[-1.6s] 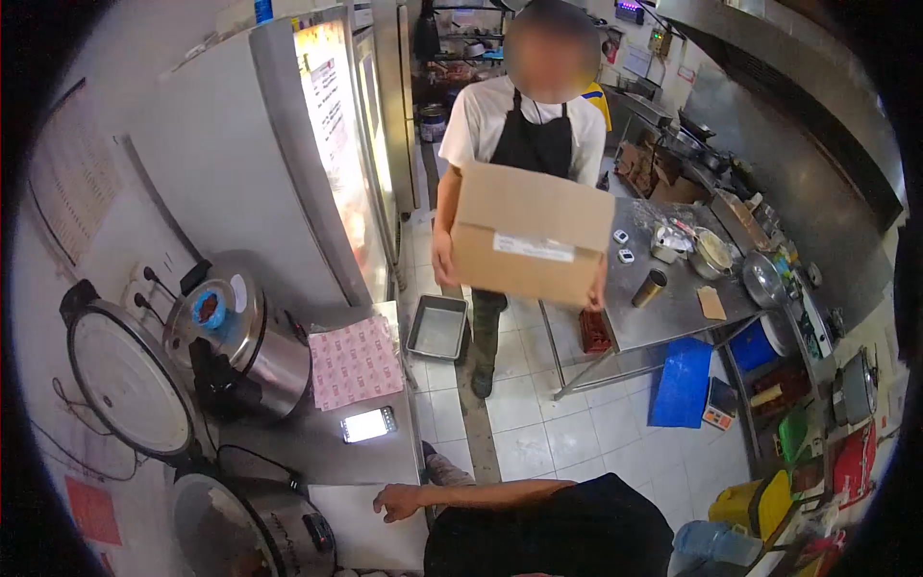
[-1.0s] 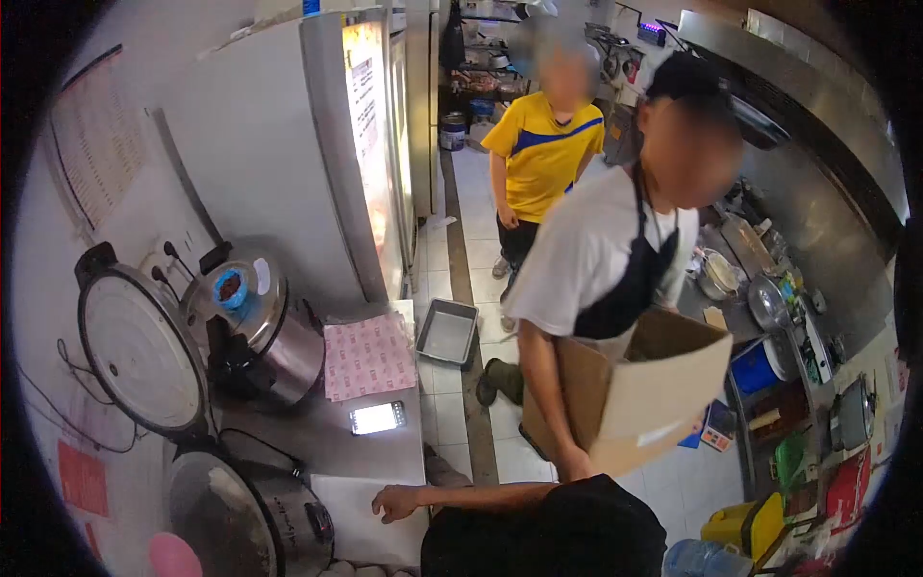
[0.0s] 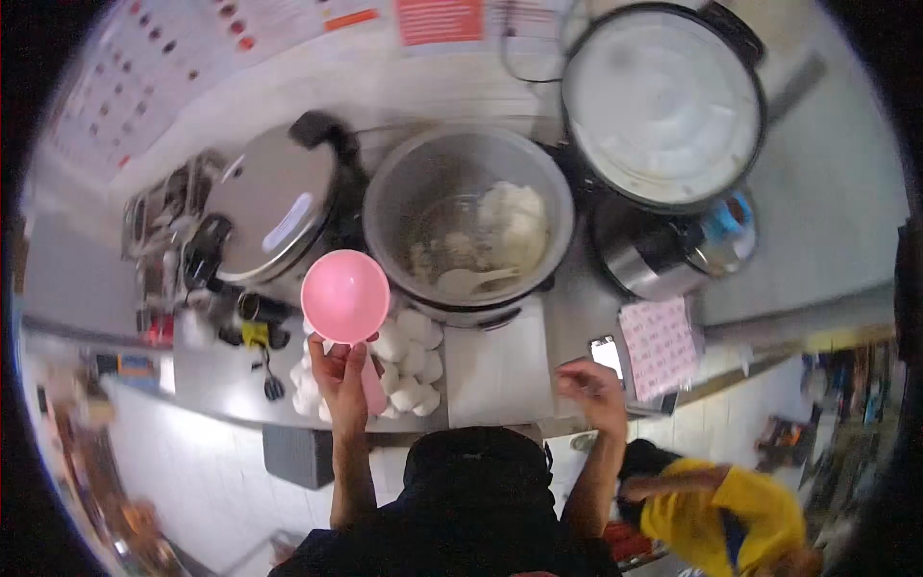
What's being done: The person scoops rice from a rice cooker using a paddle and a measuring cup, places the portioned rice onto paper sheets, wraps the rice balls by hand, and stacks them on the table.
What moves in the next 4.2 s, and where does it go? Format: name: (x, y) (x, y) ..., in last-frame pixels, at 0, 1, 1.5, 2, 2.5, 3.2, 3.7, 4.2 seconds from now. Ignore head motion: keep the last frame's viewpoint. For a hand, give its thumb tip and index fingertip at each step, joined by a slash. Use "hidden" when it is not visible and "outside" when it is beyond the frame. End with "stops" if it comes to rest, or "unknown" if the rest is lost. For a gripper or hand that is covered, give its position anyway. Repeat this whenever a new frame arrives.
pink measuring cup: (346, 300) (361, 359) (358, 384) (346, 391) (348, 394) (360, 387) (350, 417) (368, 400)
white rice paddle: (469, 280) (495, 197) (461, 216) (431, 234) (429, 246) (446, 229) (459, 216) (462, 223)
left hand: (362, 343)/(343, 325) (367, 372)/(370, 364) (368, 392)/(366, 386) (359, 398)/(365, 393) (360, 398)/(367, 395) (369, 397)/(380, 395) (362, 422)/(372, 420) (374, 409)/(386, 407)
right hand: (558, 382)/(557, 369) (527, 194)/(521, 188) (514, 255)/(515, 246) (452, 224)/(461, 217) (440, 237)/(452, 227) (448, 230)/(444, 224) (469, 215)/(473, 207) (472, 213)/(478, 209)

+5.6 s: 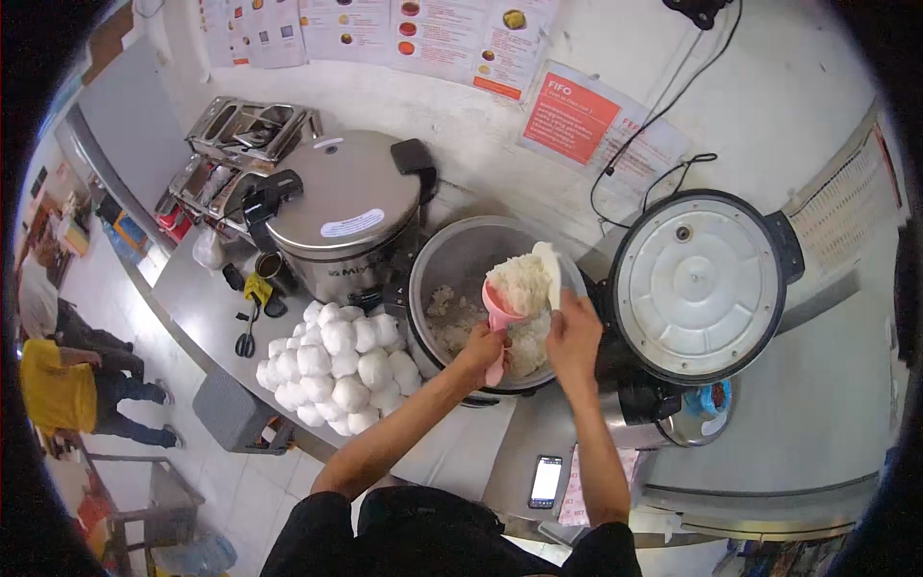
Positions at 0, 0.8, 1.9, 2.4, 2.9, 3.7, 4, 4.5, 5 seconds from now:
pink measuring cup: (502, 304) (502, 316) (499, 317) (501, 310) (494, 326) (458, 446) (480, 428) (501, 327) (488, 351)
white rice paddle: (548, 273) (526, 301) (530, 308) (523, 320) (521, 333) (517, 352) hidden hidden hidden
molded ball of rice: (518, 284) (514, 293) (511, 311) (508, 301) (500, 319) (456, 423) (445, 447) stops
left hand: (505, 329)/(506, 328) (510, 338)/(515, 337) (503, 347)/(505, 342) (509, 340)/(509, 337) (494, 367)/(496, 362) (433, 499)/(426, 487) (393, 469)/(384, 461) (401, 460)/(401, 460) (395, 466)/(395, 464)
right hand: (556, 320)/(560, 294) (559, 362)/(549, 326) (555, 359)/(548, 328) (564, 376)/(552, 340) (535, 343)/(526, 327) (460, 455)/(469, 450) (469, 448)/(486, 445) (493, 329)/(506, 305) (352, 562)/(357, 534)

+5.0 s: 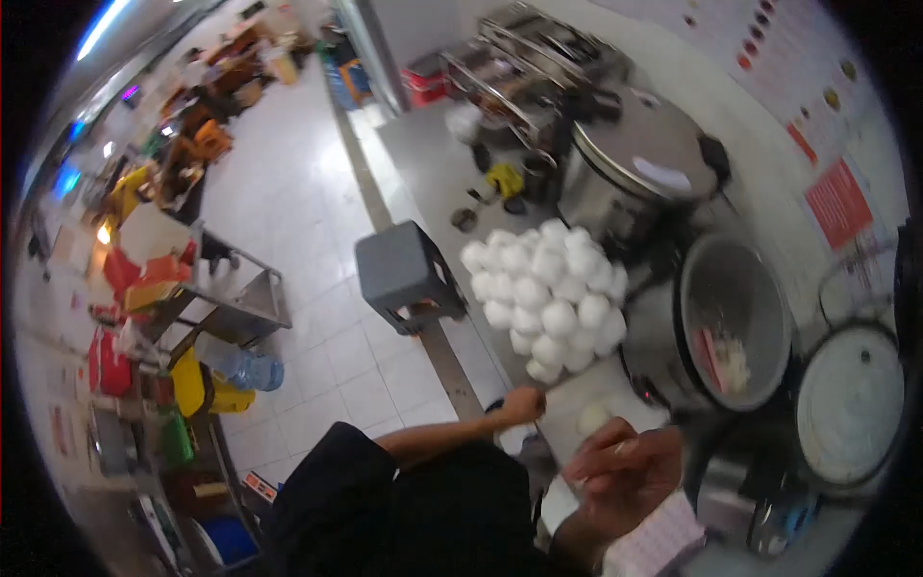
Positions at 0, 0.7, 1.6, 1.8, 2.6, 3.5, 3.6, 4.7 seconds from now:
white paper wrapping sheet: (594, 411) (594, 411) (596, 422) (594, 423) (600, 414) (606, 424) (603, 422) (570, 447)
left hand: (540, 408)/(539, 406) (541, 408)/(539, 407) (545, 406)/(544, 394) (544, 411)/(548, 394) (562, 417)/(553, 404) (560, 413)/(573, 410) (554, 410)/(568, 410) (543, 456)/(570, 443)
right hand: (599, 474)/(619, 443) (624, 446)/(636, 442) (571, 431)/(574, 428) (567, 432)/(570, 431) (559, 433)/(580, 429) (567, 441)/(580, 441) (572, 461)/(585, 456) (598, 471)/(596, 472)

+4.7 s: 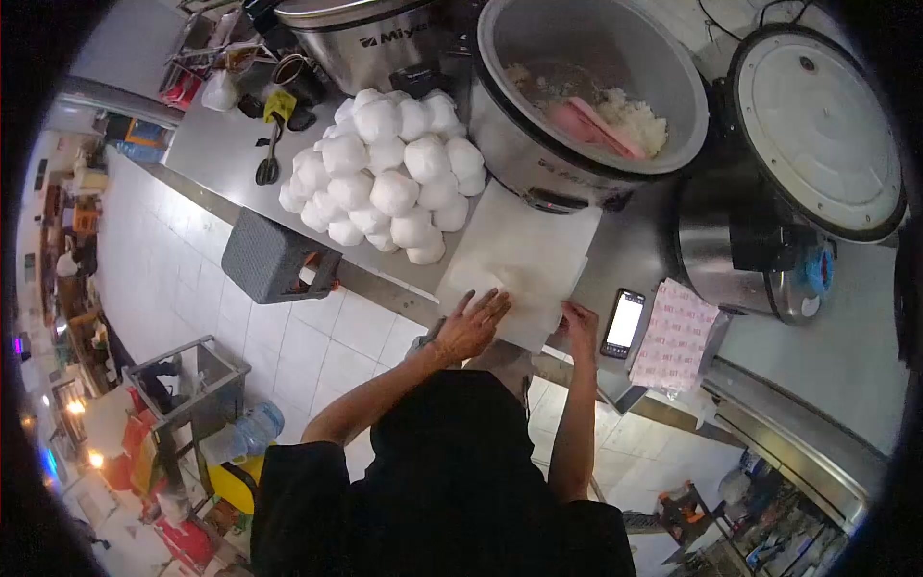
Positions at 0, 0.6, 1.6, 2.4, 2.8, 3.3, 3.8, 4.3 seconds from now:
white paper wrapping sheet: (516, 296) (506, 273) (520, 289) (507, 294) (511, 288) (516, 283) (497, 329) (445, 325)
molded ball of rice: (513, 286) (513, 286) (513, 291) (504, 296) (509, 291) (513, 285) (503, 320) (465, 313)
left hand: (488, 329)/(503, 300) (490, 337)/(508, 302) (485, 288)/(493, 267) (472, 289)/(486, 280) (478, 284)/(486, 279) (486, 276)/(492, 272) (486, 320)/(494, 302) (452, 317)/(453, 293)
right hand: (561, 305)/(560, 307) (535, 243)/(542, 235) (528, 311)/(539, 297) (525, 320)/(528, 304) (534, 317)/(529, 304) (536, 291)/(536, 283) (523, 317)/(524, 289) (474, 307)/(485, 278)

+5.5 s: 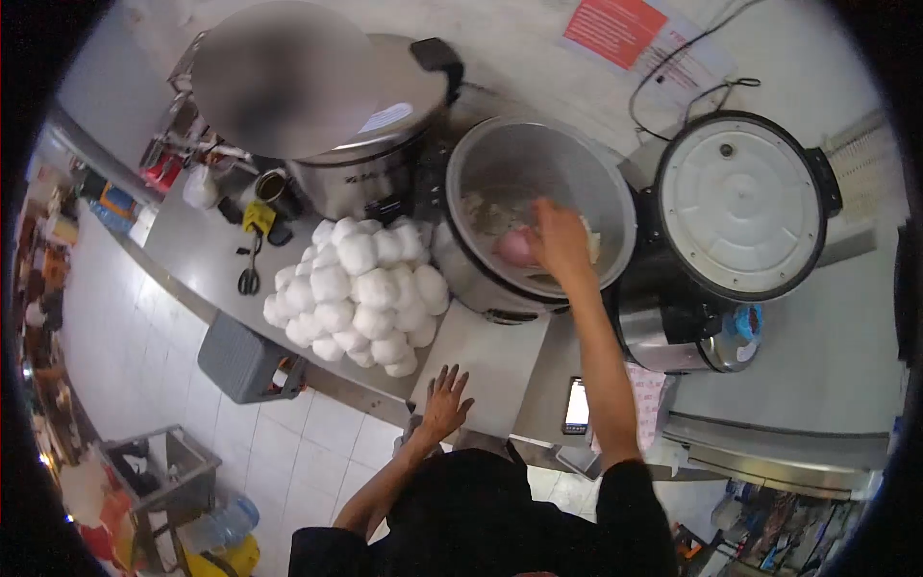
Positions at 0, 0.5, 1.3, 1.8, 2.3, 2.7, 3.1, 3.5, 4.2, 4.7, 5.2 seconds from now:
pink measuring cup: (519, 247) (471, 275) (414, 304) (440, 273) (439, 292) (436, 292) (433, 287) (429, 290) (423, 292) (413, 289) (407, 286)
white rice paddle: hidden hidden (537, 243) (592, 235) (565, 247) (540, 243) (541, 248) (531, 195) (510, 196) (473, 212) (480, 206)
left hand: (471, 401)/(466, 375) (554, 317)/(551, 302) (487, 306)/(485, 299) (501, 270)/(488, 268) (503, 289)/(487, 286) (504, 288)/(485, 272) (503, 287)/(483, 272) (502, 289)/(481, 271) (498, 292)/(479, 278) (497, 290)/(474, 272) (497, 292)/(474, 283)
right hand: (528, 233)/(535, 218) (550, 253)/(539, 223) (559, 237)/(552, 229) (619, 218)/(620, 214) (583, 230)/(581, 225) (547, 227)/(548, 229) (554, 226)/(550, 227) (552, 207)/(549, 204) (529, 213)/(524, 201) (498, 203)/(498, 200) (487, 209)/(487, 208)

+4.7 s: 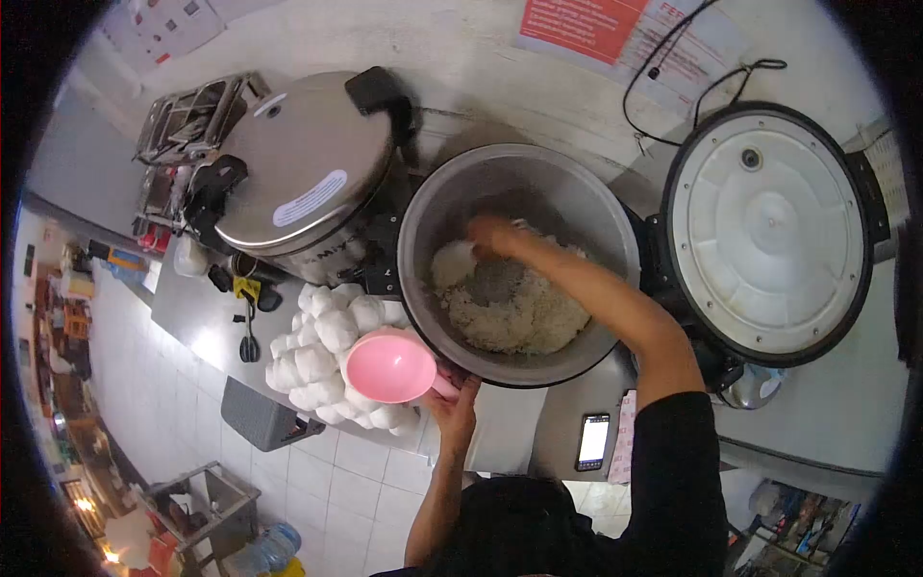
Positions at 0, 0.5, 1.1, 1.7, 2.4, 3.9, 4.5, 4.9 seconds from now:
pink measuring cup: (392, 369) (389, 368) (387, 369) (394, 366) (361, 363) (477, 308) (425, 337) (490, 308)
white rice paddle: (456, 261) (459, 259) (530, 279) hidden hidden hidden (522, 300) (507, 301)
left hand: (474, 376)/(447, 357) (474, 377)/(448, 370) (473, 374)/(449, 371) (474, 373)/(449, 363) (417, 399)/(414, 386) (482, 395)/(478, 369) (442, 424)/(436, 398) (495, 387)/(491, 365)
right hand: (482, 248)/(483, 243) (467, 263)/(467, 260) (500, 312)/(497, 311) (541, 298)/(541, 290) (527, 302)/(519, 303) (533, 289)/(532, 283) (564, 291)/(548, 289) (565, 352)/(553, 333)

